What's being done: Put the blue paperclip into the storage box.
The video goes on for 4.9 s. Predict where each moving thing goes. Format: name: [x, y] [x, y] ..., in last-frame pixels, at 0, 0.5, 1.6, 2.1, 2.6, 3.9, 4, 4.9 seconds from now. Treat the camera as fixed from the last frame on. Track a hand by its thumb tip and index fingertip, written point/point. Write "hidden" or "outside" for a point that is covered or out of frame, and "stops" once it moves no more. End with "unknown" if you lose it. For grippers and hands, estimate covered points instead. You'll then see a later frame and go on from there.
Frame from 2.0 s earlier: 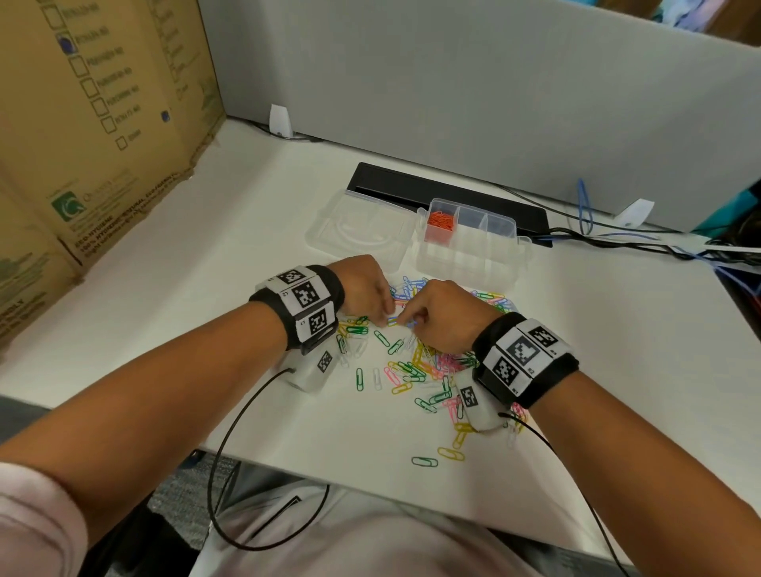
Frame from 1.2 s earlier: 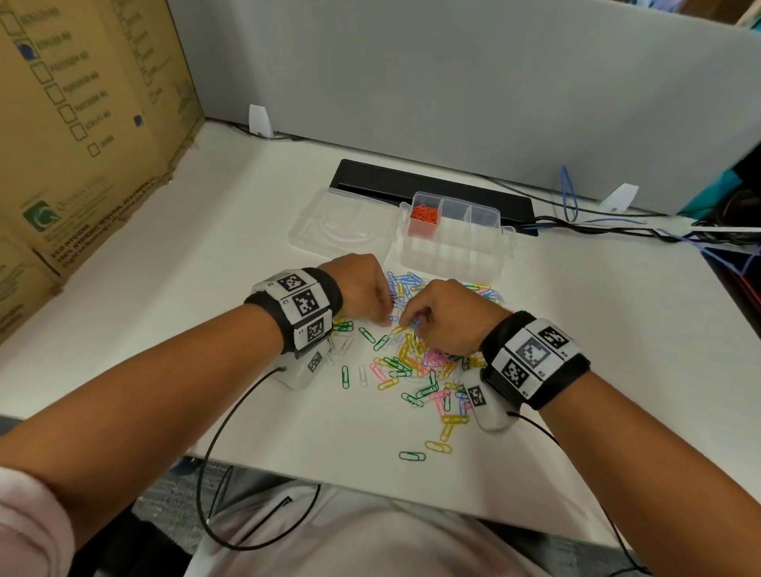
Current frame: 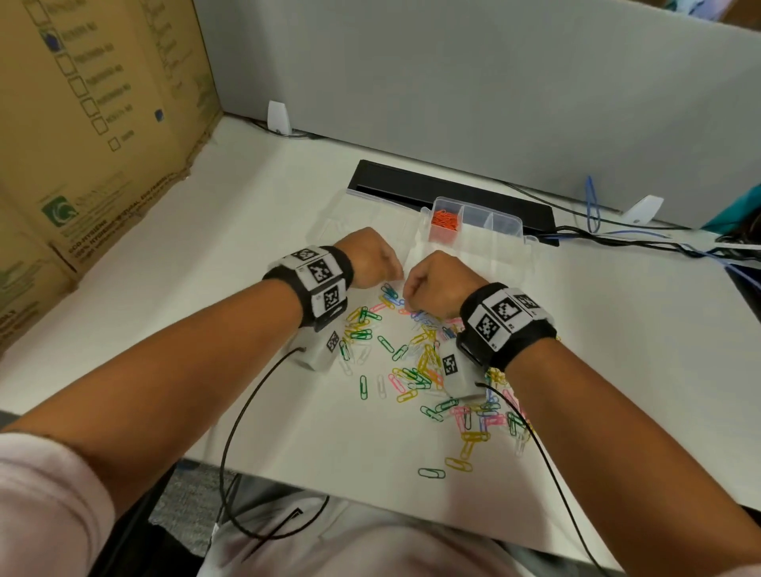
bunch of blue paperclips: hidden hidden hidden hidden hidden hidden [428, 211] [444, 255]
left hand: [403, 271]/[403, 275] [384, 288]/[387, 285] [370, 300]/[369, 296] [366, 300]/[362, 298] [365, 305]/[360, 302] [421, 227]/[416, 235] [431, 198]/[433, 210] [446, 206]/[467, 204]
right hand: [410, 305]/[404, 305] [405, 303]/[415, 302] [402, 295]/[388, 291] [388, 310]/[391, 304] [394, 303]/[389, 305] [464, 229]/[468, 245] [486, 253]/[490, 268] [550, 328]/[548, 335]

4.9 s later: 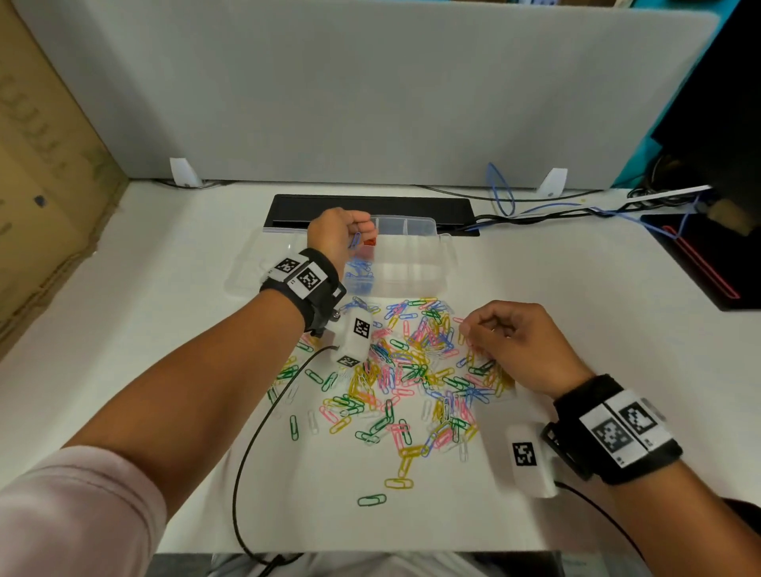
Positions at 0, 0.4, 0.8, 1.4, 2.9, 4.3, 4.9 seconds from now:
bunch of blue paperclips: hidden hidden hidden hidden [320, 297] [333, 305] hidden
left hand: [350, 226]/[369, 218] [348, 228]/[361, 212] [347, 287]/[352, 289] [359, 304]/[345, 296] [326, 287]/[338, 286] [340, 292]/[341, 293] [327, 288]/[305, 302]
right hand: [463, 323]/[462, 331] [453, 333]/[450, 338] [443, 329]/[438, 336] [356, 294]/[370, 284] [362, 315]/[368, 313] [354, 277]/[354, 282] [352, 344]/[350, 342]

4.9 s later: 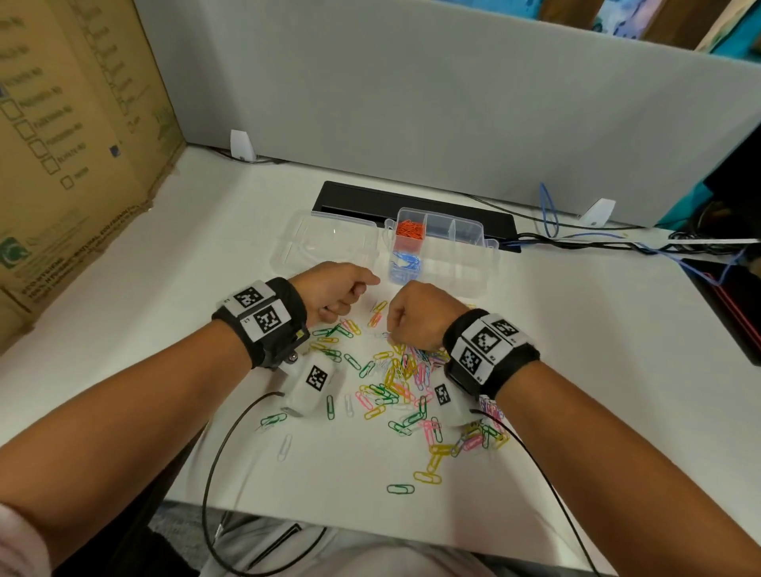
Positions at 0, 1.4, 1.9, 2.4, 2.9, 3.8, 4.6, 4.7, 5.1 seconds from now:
left hand: [376, 279]/[356, 288] [389, 287]/[383, 296] [404, 336]/[409, 334] [403, 335]/[401, 333] [407, 328]/[405, 326] [378, 318]/[368, 313] [383, 334]/[374, 337] [382, 319]/[377, 324] [377, 347]/[374, 344]
right hand: [391, 336]/[389, 335] [419, 336]/[417, 332] [437, 328]/[434, 332] [448, 344]/[455, 344] [459, 346]/[459, 350] [449, 347]/[457, 343] [454, 343]/[455, 348] [455, 343]/[460, 347] [470, 370]/[481, 373]

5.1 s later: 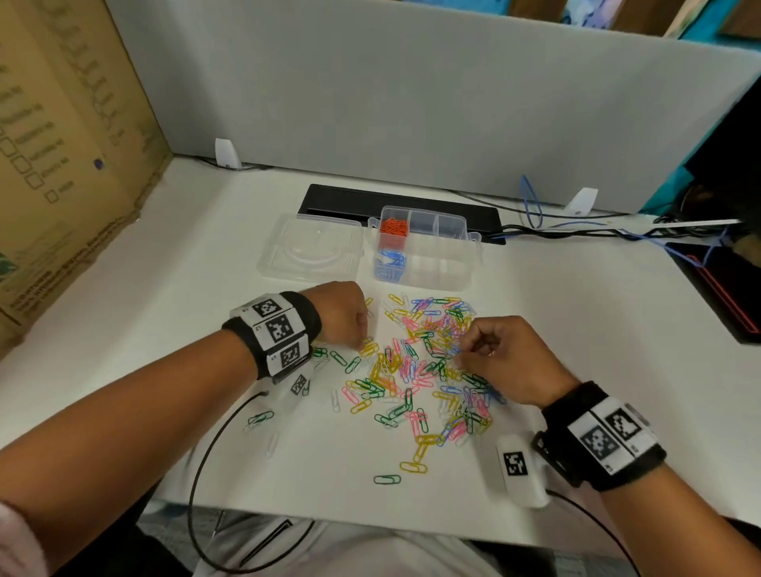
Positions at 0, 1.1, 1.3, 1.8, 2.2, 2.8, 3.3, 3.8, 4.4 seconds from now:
bunch of blue paperclips: hidden [384, 311] [391, 325] [413, 317] [450, 338] [421, 358] hidden hidden [413, 357]
blue paperclip: hidden [441, 335] [430, 331] [432, 323] hidden hidden hidden hidden hidden
left hand: [363, 343]/[361, 340] [400, 307]/[404, 312] [411, 318]/[415, 322] [428, 317]/[430, 312] [471, 334]/[497, 323] [446, 335]/[447, 355] [471, 421]/[452, 417] [433, 409]/[419, 406] [427, 352]/[423, 347]
right hand: [454, 360]/[464, 362] [440, 346]/[450, 345] [433, 340]/[440, 341] [438, 331]/[442, 331] [477, 327]/[475, 324] [451, 427]/[442, 422] [473, 411]/[464, 411] [482, 366]/[485, 373] [461, 376]/[457, 381]

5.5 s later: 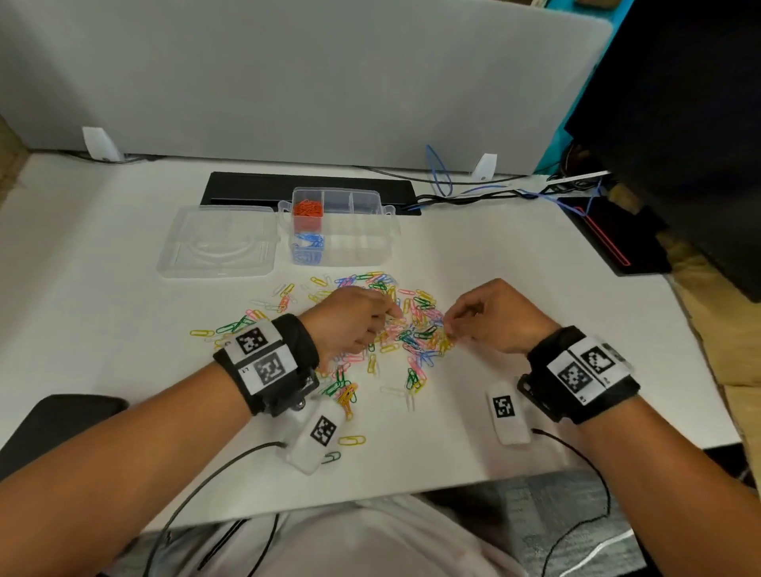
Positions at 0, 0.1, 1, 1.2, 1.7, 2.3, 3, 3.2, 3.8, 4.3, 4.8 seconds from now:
bunch of blue paperclips: hidden hidden hidden hidden hidden [353, 314] hidden hidden hidden [347, 295] [354, 313]
left hand: [387, 305]/[395, 315] [407, 314]/[424, 326] [420, 354]/[437, 355] [419, 353]/[424, 352] [405, 337]/[401, 343] [362, 295]/[371, 296] [386, 333]/[396, 330] [388, 332]/[394, 331] [383, 309]/[381, 323] [364, 283]/[367, 291] [368, 279]/[388, 301]
right hand: [451, 326]/[446, 331] [445, 341]/[439, 344] [453, 350]/[442, 357] [441, 346]/[443, 350] [427, 344]/[412, 347] [378, 294]/[378, 289] [421, 322]/[409, 322] [427, 328]/[419, 335] [427, 337]/[425, 339] [420, 308]/[417, 313] [397, 284]/[391, 291]

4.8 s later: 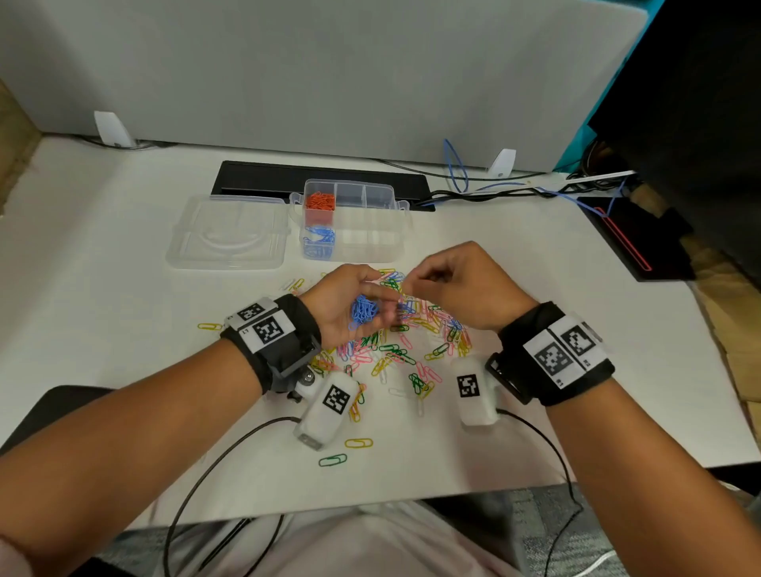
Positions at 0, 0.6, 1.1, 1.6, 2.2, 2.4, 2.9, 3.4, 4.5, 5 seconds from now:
bunch of blue paperclips: [364, 310] [340, 269] [320, 234] stops
left hand: [380, 277]/[399, 300] [321, 173]/[310, 192] [300, 171]/[323, 173] [308, 193]/[313, 168] [389, 291]/[397, 297] [389, 310]/[399, 304] [397, 303]/[412, 312] [397, 318]/[405, 323] [388, 321]/[391, 316] [388, 309]/[390, 305]
right hand: [410, 284]/[403, 290] [423, 294]/[428, 315] [433, 293]/[429, 303] [431, 295]/[427, 306] [415, 293]/[406, 301] [413, 305]/[402, 306] [433, 306]/[424, 307] [434, 313]/[426, 313] [412, 324]/[406, 333] [400, 305]/[409, 307]

